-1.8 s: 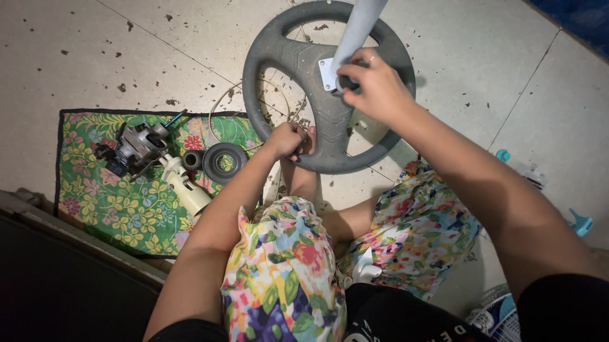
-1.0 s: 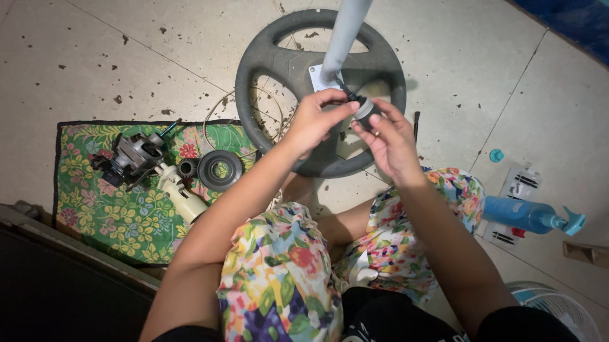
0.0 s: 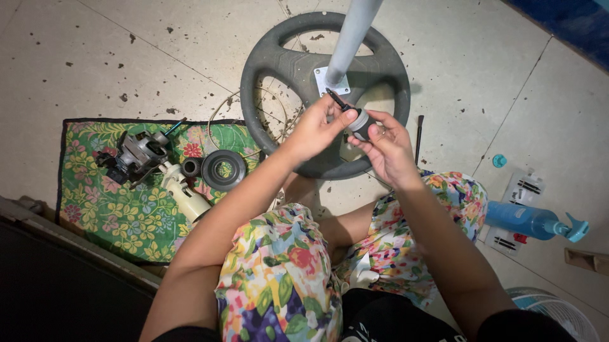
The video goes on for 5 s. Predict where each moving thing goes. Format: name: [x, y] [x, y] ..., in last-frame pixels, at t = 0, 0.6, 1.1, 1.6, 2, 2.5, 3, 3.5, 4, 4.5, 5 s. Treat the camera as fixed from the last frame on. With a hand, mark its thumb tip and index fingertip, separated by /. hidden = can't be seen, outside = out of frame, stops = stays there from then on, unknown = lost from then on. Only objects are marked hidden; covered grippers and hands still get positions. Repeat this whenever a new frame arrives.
stubby black and grey screwdriver: [358, 121] [347, 82] [340, 79] hidden hidden hidden hidden hidden hidden [356, 106] [368, 120]
left hand: [355, 113]/[353, 108] [309, 122]/[309, 139] [315, 125]/[314, 142] [316, 125]/[313, 142] [315, 126]/[312, 143] [313, 125]/[311, 143] [312, 126]/[311, 142] [311, 126]/[309, 142] [312, 126]/[309, 141] [344, 105]/[347, 101] [358, 116]/[362, 114]
right hand: [375, 127]/[366, 114] [343, 89]/[350, 74] [328, 84]/[337, 70] [337, 92]/[322, 85] [323, 76]/[338, 72] [339, 88]/[328, 90] [324, 73]/[344, 71] [345, 94]/[335, 92] [328, 76]/[345, 71] [373, 107]/[358, 99] [373, 138]/[381, 115]

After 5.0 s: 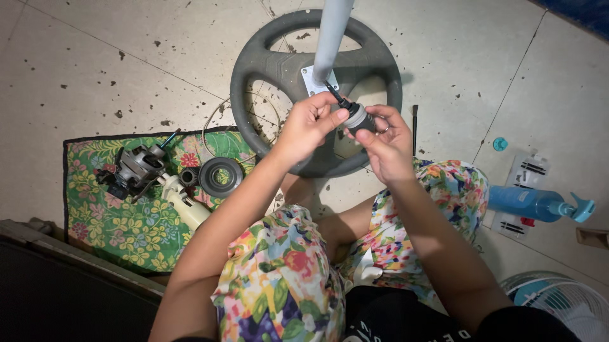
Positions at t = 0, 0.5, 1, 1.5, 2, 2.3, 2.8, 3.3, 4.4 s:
stubby black and grey screwdriver: [355, 115] [353, 120] [338, 90] [329, 82] [331, 76] [328, 77] [313, 77] hidden hidden
left hand: [344, 112]/[348, 110] [342, 112]/[348, 107] [296, 134]/[300, 132] [305, 140]/[304, 139] stops
right hand: [362, 133]/[368, 109] [375, 122]/[359, 112] [339, 99]/[344, 79] [328, 92]/[325, 69] [323, 85]/[329, 62] [315, 83]/[330, 68] [313, 85]/[310, 69] [319, 70]/[320, 62] [311, 84]/[311, 73]

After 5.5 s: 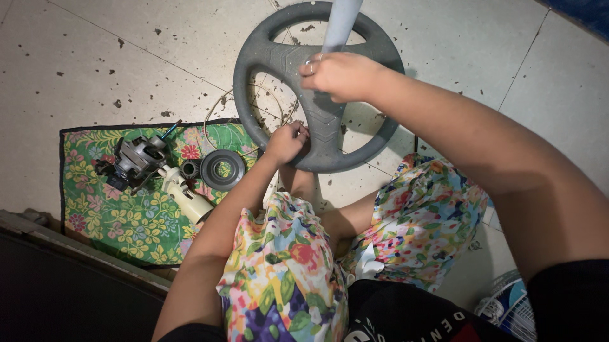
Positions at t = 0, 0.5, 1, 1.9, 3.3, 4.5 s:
stubby black and grey screwdriver: hidden hidden hidden [348, 109] hidden [314, 72]
left hand: [303, 135]/[304, 135] [304, 135]/[304, 135] [305, 133]/[306, 134] [344, 100]/[337, 102] [302, 133]/[299, 135] [302, 133]/[299, 136]
right hand: [329, 91]/[308, 86] [334, 91]/[312, 90] [339, 97]/[316, 84] [363, 119]/[357, 100] [322, 92]/[312, 82] [341, 94]/[310, 87]

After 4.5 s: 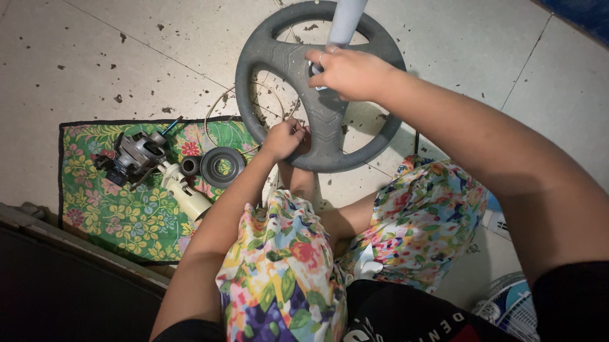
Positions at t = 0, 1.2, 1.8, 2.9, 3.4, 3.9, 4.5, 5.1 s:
stubby black and grey screwdriver: [317, 70] [332, 110] [336, 94] [334, 75] [331, 77] hidden hidden [377, 100]
left hand: [302, 132]/[299, 135] [320, 97]/[315, 108] [303, 114]/[308, 112] [295, 127]/[301, 126] [295, 126]/[301, 126] [295, 124]/[300, 126] [294, 125]/[301, 126] [365, 91]/[361, 102]
right hand: [344, 94]/[313, 86] [349, 107]/[347, 112] [348, 94]/[349, 89] [331, 65]/[337, 66] [323, 54]/[340, 60] [327, 85]/[310, 85] [321, 81]/[325, 69] [372, 121]/[389, 93]

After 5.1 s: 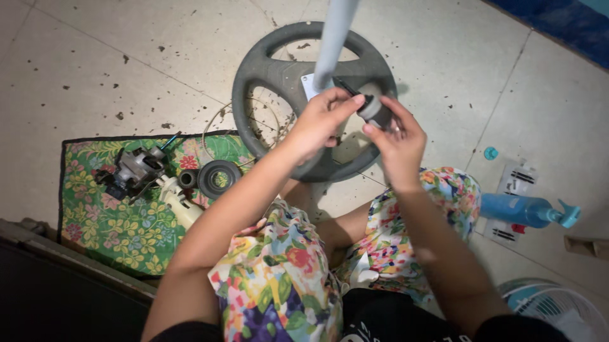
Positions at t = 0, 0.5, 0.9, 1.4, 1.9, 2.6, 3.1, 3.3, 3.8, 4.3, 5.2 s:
stubby black and grey screwdriver: [371, 108] [391, 119] [385, 117] [386, 122] [392, 127] [387, 128] [394, 125] [392, 124] [394, 122] [383, 125] [331, 88]
left hand: [358, 100]/[356, 110] [381, 108]/[386, 106] [371, 108]/[384, 103] [377, 112]/[370, 112] [378, 120]/[370, 115] [374, 118]/[371, 113] [381, 121]/[373, 126] [377, 123]/[374, 126] [377, 126]/[380, 120] [371, 119]/[371, 119] [308, 143]/[308, 152]
right hand: [367, 129]/[383, 101] [386, 140]/[409, 113] [402, 130]/[398, 108] [403, 134]/[401, 112] [413, 135]/[402, 117] [402, 142]/[405, 119] [398, 142]/[410, 119] [397, 143]/[410, 121] [411, 137]/[411, 114] [385, 142]/[401, 120] [327, 91]/[334, 77]

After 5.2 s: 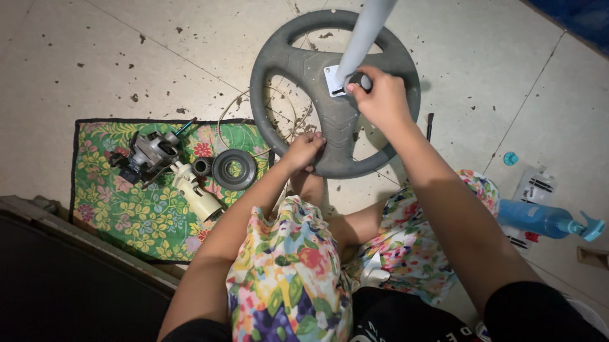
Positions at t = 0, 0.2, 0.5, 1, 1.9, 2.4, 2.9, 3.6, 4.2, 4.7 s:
stubby black and grey screwdriver: [354, 83] [352, 83] [344, 82] [368, 100] [415, 135] [461, 175] [472, 199] [472, 195] [456, 183] [471, 186]
left hand: [324, 138]/[322, 147] [325, 140]/[322, 149] [325, 140]/[323, 149] [324, 138]/[323, 148] [329, 132]/[332, 139] [487, 176]/[475, 157] [487, 189]/[461, 184] [487, 189]/[452, 178] [471, 157]/[450, 161] [479, 156]/[448, 161]
right hand: [350, 86]/[358, 72] [348, 85]/[356, 69] [337, 89]/[342, 78] [348, 92]/[328, 83] [422, 150]/[419, 122] [453, 193]/[474, 162] [456, 215]/[490, 196] [477, 216]/[489, 190] [466, 204]/[471, 180] [448, 205]/[490, 190]

